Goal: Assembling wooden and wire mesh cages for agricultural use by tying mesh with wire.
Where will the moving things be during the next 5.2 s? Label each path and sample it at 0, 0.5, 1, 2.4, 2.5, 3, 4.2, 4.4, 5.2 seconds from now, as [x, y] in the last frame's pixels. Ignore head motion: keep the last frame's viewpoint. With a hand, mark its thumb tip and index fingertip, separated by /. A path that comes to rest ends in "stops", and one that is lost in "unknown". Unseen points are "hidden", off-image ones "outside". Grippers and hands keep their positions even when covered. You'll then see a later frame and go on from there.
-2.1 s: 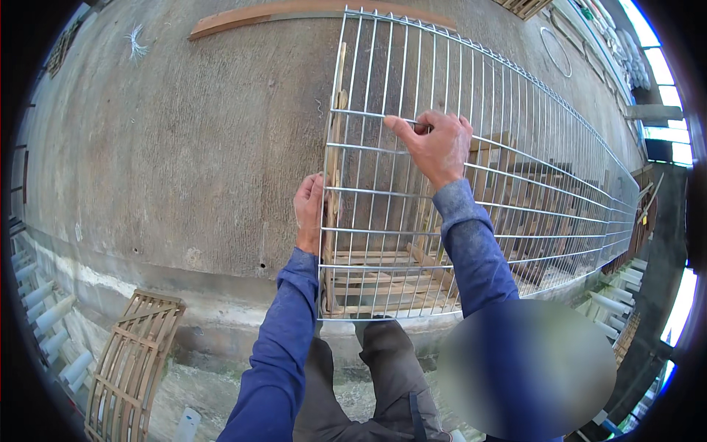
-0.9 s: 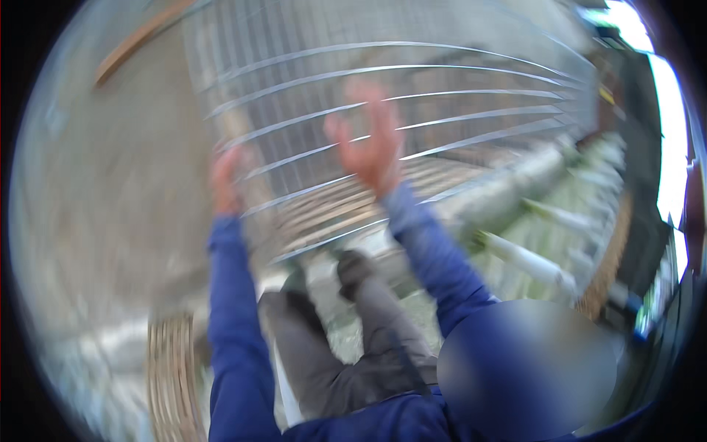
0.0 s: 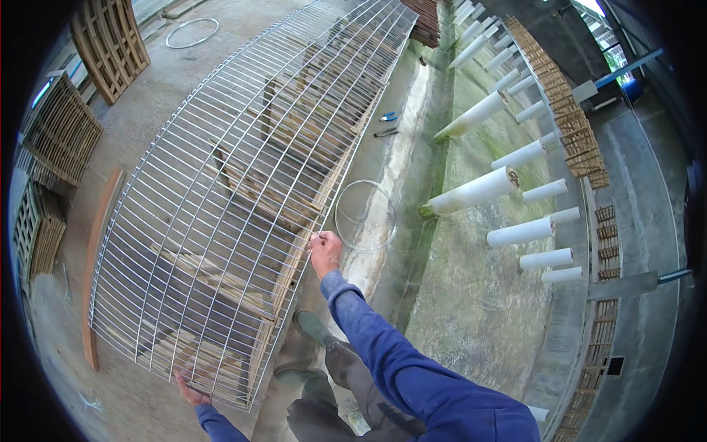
galvanized wire mesh panel: [221, 215] [208, 243] [194, 297] [197, 319] [196, 318] [195, 336] [218, 183] [224, 175] [229, 184]
left hand: [172, 376]/[182, 367] [181, 384]/[174, 372] [172, 366]/[175, 363] [166, 371]/[175, 363] [166, 372]/[174, 363] [168, 379]/[175, 368] [163, 395]/[165, 390] [174, 388]/[178, 387] [188, 394]/[185, 396]
right hand: [313, 234]/[312, 236] [314, 233]/[318, 235] [275, 378]/[274, 376] [253, 389]/[257, 386] [255, 387]/[256, 377] [262, 386]/[249, 376] [272, 174]/[286, 159] [282, 168]/[297, 161] [296, 174]/[310, 175]

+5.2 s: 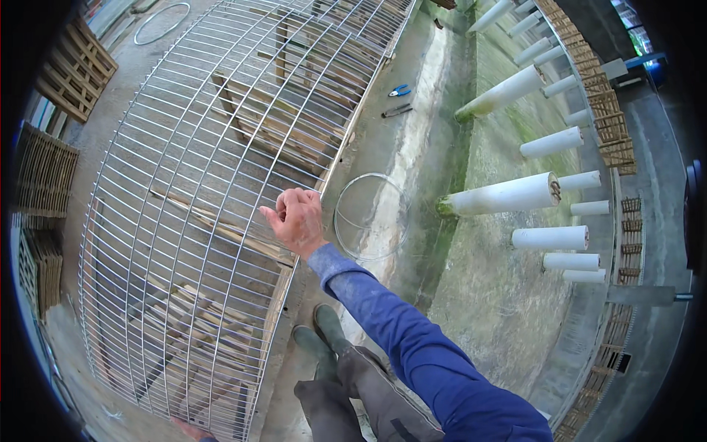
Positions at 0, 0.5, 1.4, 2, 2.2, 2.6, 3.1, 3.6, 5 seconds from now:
galvanized wire mesh panel: [199, 210] [194, 206] [209, 164] [167, 320] [160, 326] [162, 341] [160, 333] [154, 328] [171, 265]
left hand: [193, 416]/[191, 414] [199, 416]/[195, 415] [223, 424]/[210, 429] [203, 426]/[202, 417] [204, 416]/[198, 410] [196, 422]/[191, 417] [198, 421]/[193, 412] [194, 423]/[191, 409] [197, 413]/[182, 413]
right hand: [265, 210]/[283, 210] [269, 218]/[280, 214] [280, 252]/[272, 239] [201, 282]/[195, 257] [197, 267]/[200, 244] [189, 265]/[201, 255] [194, 259]/[207, 250] [198, 260]/[209, 250] [188, 284]/[196, 272]

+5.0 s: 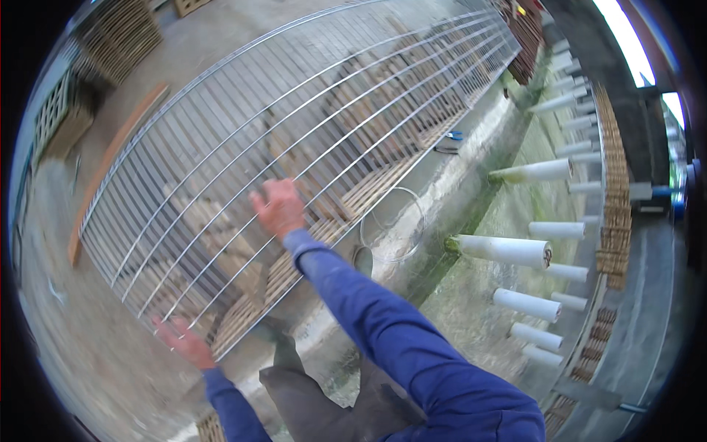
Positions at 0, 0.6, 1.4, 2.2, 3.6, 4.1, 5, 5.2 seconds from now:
galvanized wire mesh panel: [249, 171] [267, 125] [308, 112] [293, 116] [294, 116] [312, 115] [362, 83] [363, 86]
left hand: [181, 319]/[162, 314] [255, 276]/[231, 263] [260, 288]/[233, 267] [254, 297]/[226, 271] [248, 301]/[221, 278] [296, 243]/[281, 223] [451, 127]/[451, 117] [450, 126]/[450, 118]
right hand: [260, 193]/[271, 187] [403, 155]/[404, 147] [460, 113]/[457, 115] [459, 112]/[457, 114] [460, 112]/[458, 115] [456, 113]/[457, 117] [455, 116]/[456, 121] [459, 119]/[458, 125]

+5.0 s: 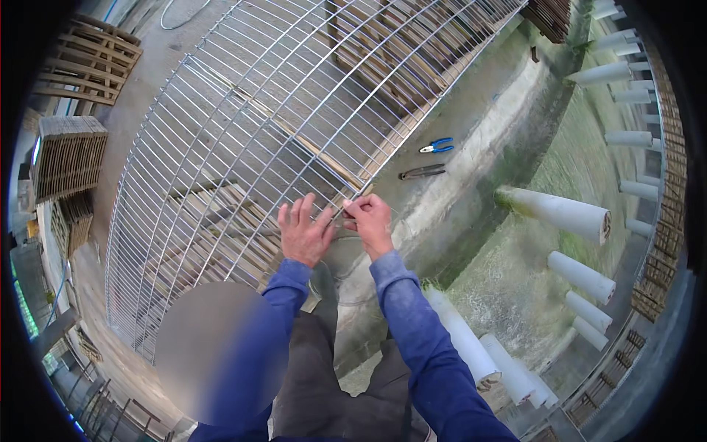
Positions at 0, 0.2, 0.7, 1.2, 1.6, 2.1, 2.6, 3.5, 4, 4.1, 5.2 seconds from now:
galvanized wire mesh panel: [210, 199] [207, 203] [175, 265] stops
bundle of cut tie wires: hidden hidden hidden hidden hidden [114, 316] [114, 316] [114, 316] [114, 316] [114, 316] [115, 378]
left hand: [335, 228]/[333, 213] [335, 225]/[334, 213] [330, 230]/[330, 216] [334, 219]/[332, 207] [333, 225]/[331, 210] [293, 382]/[285, 372] [275, 422]/[278, 418] [199, 417]/[201, 415] [136, 353]/[139, 352] [129, 340]/[131, 340] [114, 365]/[113, 358]
right hand: [349, 202]/[356, 205] [355, 206]/[361, 210] [453, 269]/[458, 270] [404, 240]/[415, 227] [412, 255]/[422, 242] [431, 359]/[443, 349] [325, 359]/[328, 348] [177, 394]/[177, 388] [122, 370]/[117, 363] [117, 367]/[113, 360] [171, 420]/[177, 419]

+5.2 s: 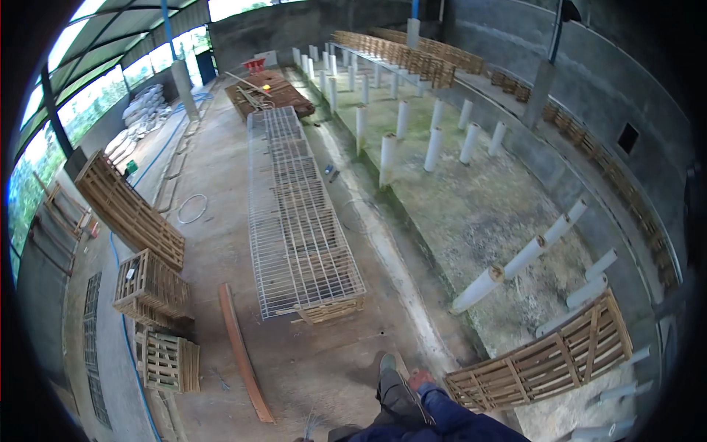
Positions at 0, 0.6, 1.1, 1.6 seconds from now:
bundle of cut tie wires: [309, 428] [380, 304] [412, 230] [412, 173]
left hand: [299, 415]/[294, 418] [370, 322]/[366, 328] [410, 246]/[402, 250] [411, 188]/[405, 195]
right hand: [409, 379]/[414, 375] [460, 320]/[463, 321] [464, 264]/[464, 267] [472, 210]/[471, 212]

